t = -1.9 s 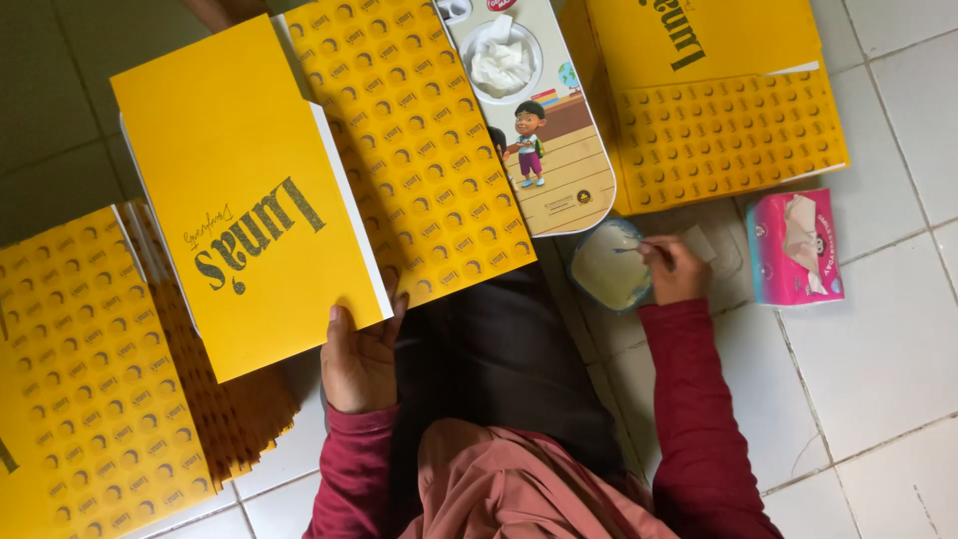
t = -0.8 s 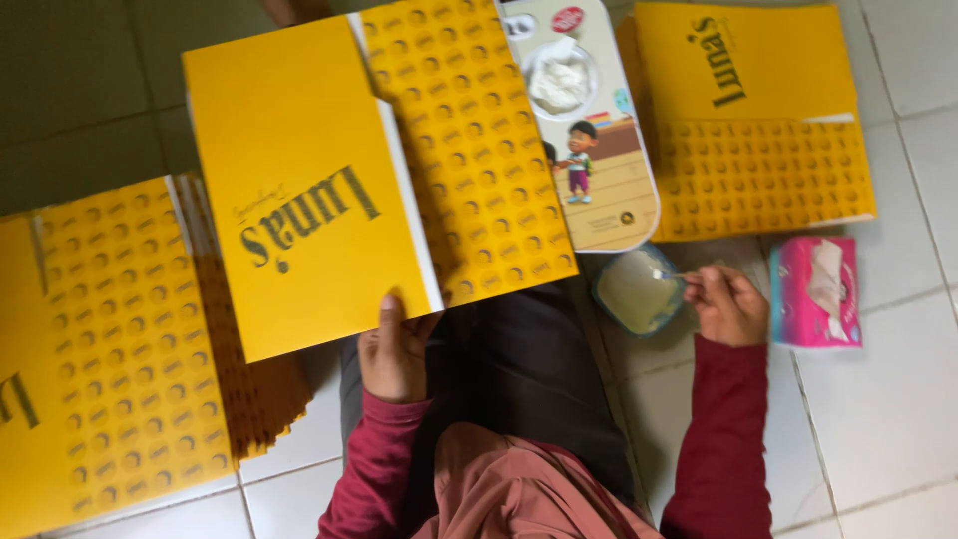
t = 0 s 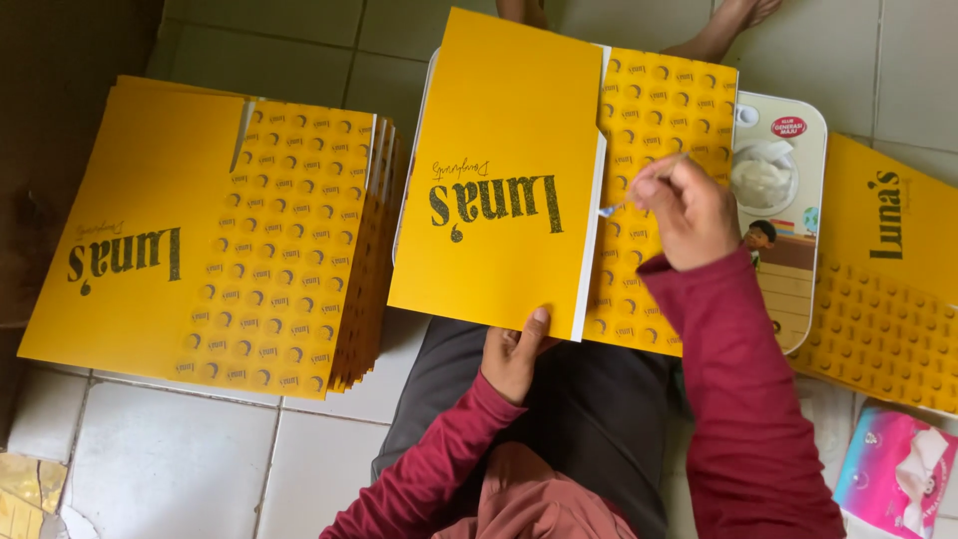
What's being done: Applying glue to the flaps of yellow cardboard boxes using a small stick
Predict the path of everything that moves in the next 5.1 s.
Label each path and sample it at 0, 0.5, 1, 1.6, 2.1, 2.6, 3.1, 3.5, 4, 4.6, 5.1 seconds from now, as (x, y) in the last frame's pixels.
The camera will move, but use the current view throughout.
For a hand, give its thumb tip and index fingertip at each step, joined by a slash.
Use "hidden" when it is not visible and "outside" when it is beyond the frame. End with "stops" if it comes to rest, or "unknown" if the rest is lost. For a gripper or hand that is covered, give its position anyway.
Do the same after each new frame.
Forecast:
small glue stick applicator: (636, 195) (626, 127) (617, 160) (627, 106) (615, 143) (625, 110) (614, 139) (611, 163) (611, 223) (626, 186) (623, 138)
left hand: (545, 310)/(552, 305) (539, 305)/(551, 300) (535, 303)/(546, 302) (541, 314)/(550, 330) (540, 312)/(552, 307) (541, 314)/(554, 308) (540, 314)/(551, 305) (535, 299)/(546, 298) (536, 308)/(548, 309) (535, 306)/(546, 304) (533, 300)/(546, 297)
right hand: (645, 179)/(637, 183) (628, 115)/(621, 124) (617, 149)/(613, 154) (628, 96)/(627, 105) (615, 138)/(613, 145) (628, 103)/(626, 111) (615, 136)/(613, 142) (609, 155)/(604, 165) (607, 215)/(597, 223) (623, 180)/(615, 185) (621, 127)/(615, 137)

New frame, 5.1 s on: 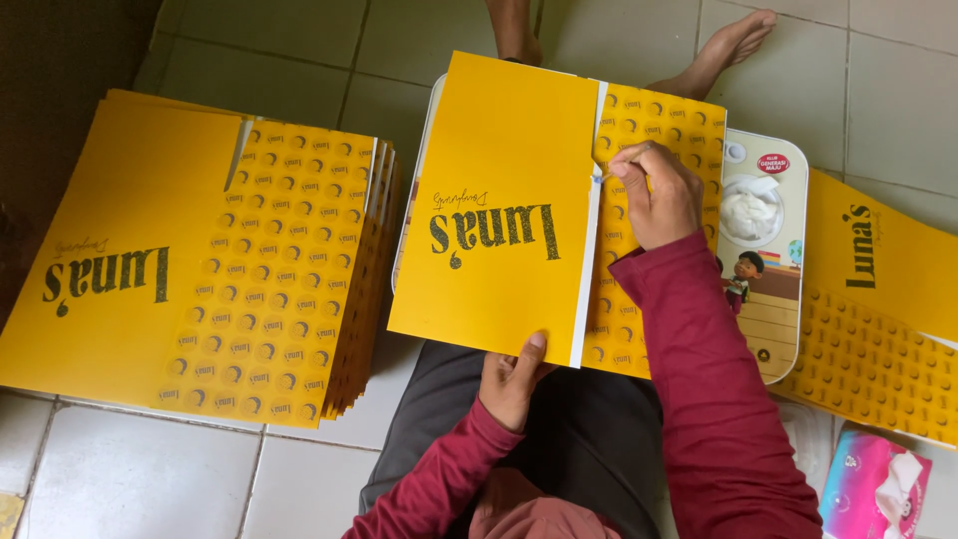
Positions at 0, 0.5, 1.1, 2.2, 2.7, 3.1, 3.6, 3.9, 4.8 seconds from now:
small glue stick applicator: (623, 166) (615, 206) (609, 301) (650, 231) (636, 158) (632, 166) (643, 196) (648, 157) (622, 207)
left hand: (533, 322)/(546, 319) (535, 329)/(547, 330) (534, 324)/(546, 320) (538, 326)/(549, 328) (535, 340)/(545, 337) (537, 334)/(545, 329) (535, 325)/(544, 318) (536, 342)/(543, 336) (535, 332)/(543, 326)
right hand: (621, 156)/(615, 165) (612, 196)/(605, 203) (610, 295)/(595, 303) (660, 222)/(652, 224) (641, 141)/(631, 152) (632, 155)/(624, 167) (648, 181)/(638, 192) (651, 145)/(644, 153) (619, 200)/(611, 209)

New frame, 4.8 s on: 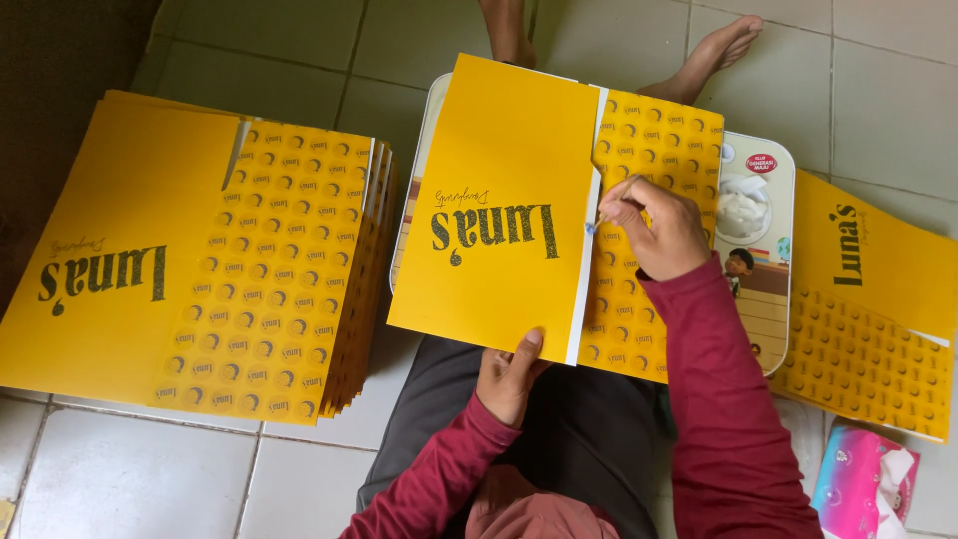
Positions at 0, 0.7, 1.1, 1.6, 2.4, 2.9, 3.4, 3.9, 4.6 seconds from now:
small glue stick applicator: (614, 205) (598, 319) (617, 313) (607, 347) (598, 360) (615, 285) (598, 359) (601, 343) (611, 315)
right hand: (611, 198)/(602, 207) (599, 316)/(579, 329) (626, 310)/(605, 322) (616, 344)/(600, 347) (602, 350)/(585, 362) (620, 279)/(604, 280) (600, 350)/(585, 369) (602, 335)/(584, 354) (623, 310)/(603, 313)

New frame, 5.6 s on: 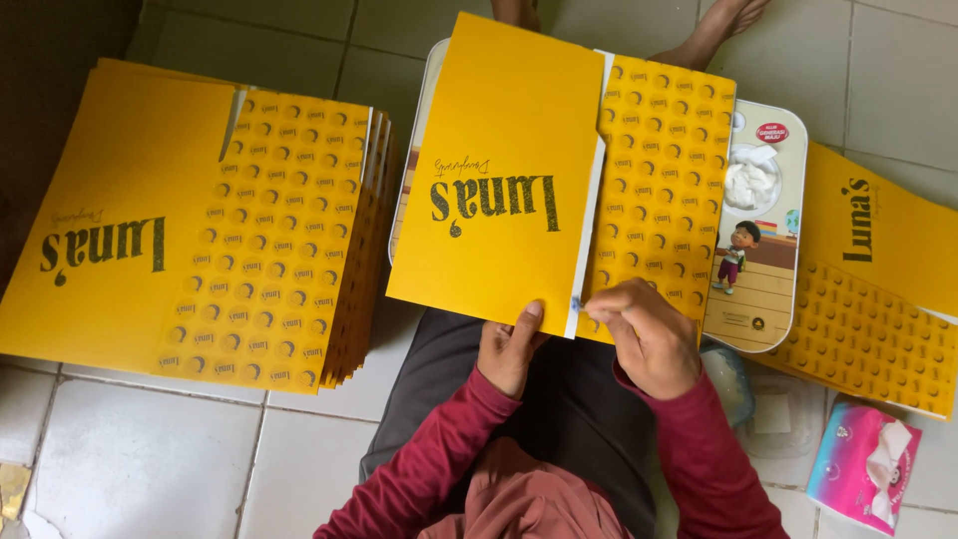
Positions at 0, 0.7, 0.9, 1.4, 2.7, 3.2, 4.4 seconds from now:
yellow Luna's cardboard box: (561, 181) (560, 183) (562, 185) (560, 185) (558, 188) (559, 188) (580, 176)
small glue stick applicator: (605, 310) (641, 217) (642, 169) (629, 215) (625, 158) (619, 222) (763, 414)
left hand: (533, 298)/(544, 294) (530, 305)/(541, 299) (528, 314)/(538, 308) (533, 302)/(544, 298) (532, 298)/(543, 294) (534, 301)/(544, 298) (527, 311)/(524, 296)
right hand: (604, 301)/(588, 312) (662, 213)/(642, 216) (658, 158)/(641, 163) (632, 205)/(621, 210) (626, 147)/(618, 158) (617, 207)/(607, 210) (780, 414)/(781, 410)

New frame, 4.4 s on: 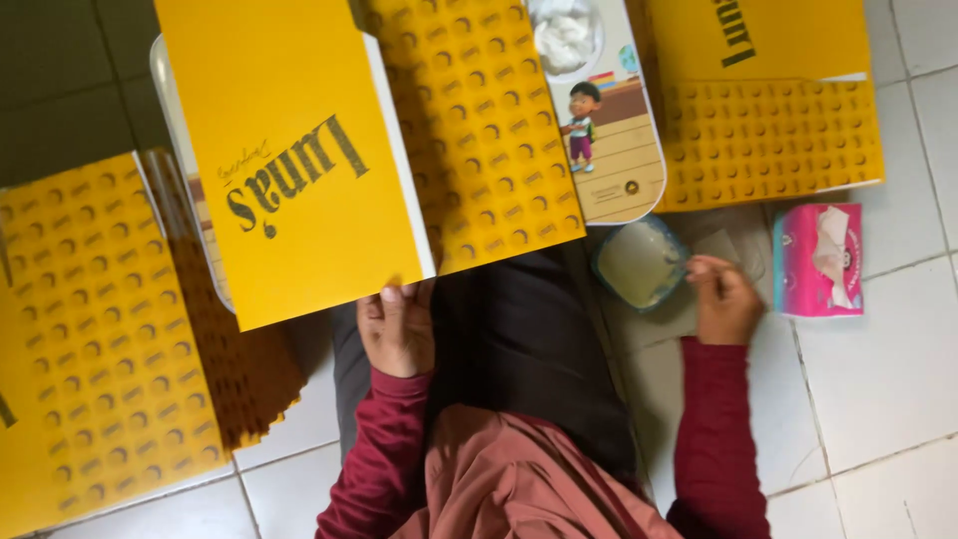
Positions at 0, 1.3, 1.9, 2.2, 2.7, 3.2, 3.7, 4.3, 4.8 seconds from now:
small glue stick applicator: (686, 269) (640, 250) (630, 262) (639, 268) (639, 275) (403, 322) (407, 323) (411, 326) (387, 273)
left hand: (390, 288)/(381, 274) (390, 274)/(384, 265) (385, 274)/(380, 266) (390, 276)/(385, 265) (406, 273)/(399, 262) (414, 264)/(414, 268) (415, 262)/(414, 278) (413, 265)/(413, 267) (417, 261)/(404, 240)
right hand: (700, 263)/(700, 258) (643, 247)/(641, 246) (631, 260)/(628, 260) (639, 267)/(637, 266) (681, 270)/(675, 265) (465, 297)/(457, 310) (459, 299)/(448, 306) (464, 304)/(451, 312) (456, 235)/(438, 245)

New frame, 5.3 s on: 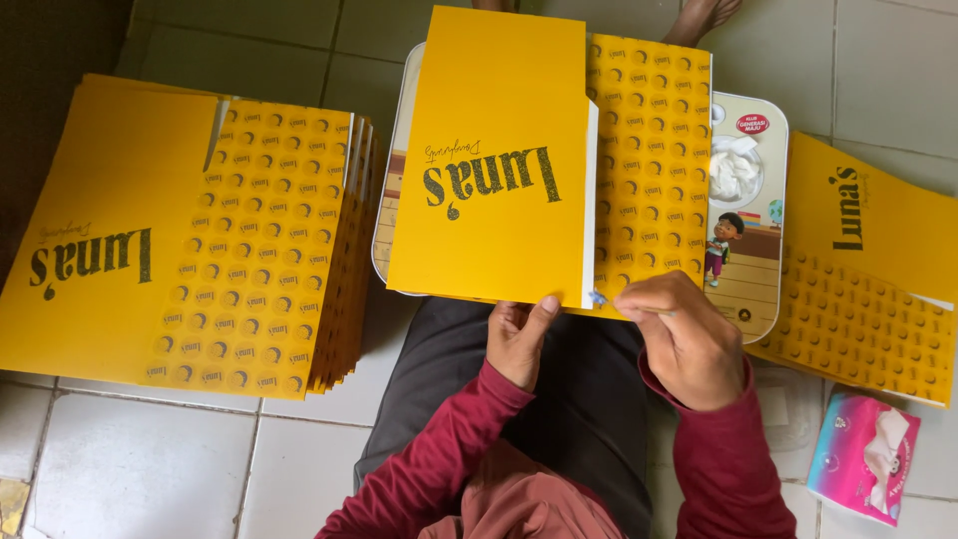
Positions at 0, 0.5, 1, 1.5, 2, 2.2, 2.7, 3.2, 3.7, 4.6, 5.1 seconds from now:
yellow Luna's cardboard box: (558, 168) (559, 168) (557, 173) (579, 166) (592, 173) (591, 173) (577, 161) (575, 173) (577, 172) (567, 171) (559, 176)
small glue stick applicator: (632, 305) (639, 317) (697, 394) (789, 448) (787, 437) (791, 417) (780, 420) (765, 423) stops
right hand: (635, 296)/(614, 310) (643, 308)/(615, 325) (702, 411)/(696, 402) (800, 447)/(814, 454) (780, 432)/(787, 429) (794, 442)/(803, 437) (748, 414)/(753, 408) (600, 329)/(594, 313) (635, 322)/(654, 295) (609, 311)/(639, 280) (603, 315)/(579, 325)

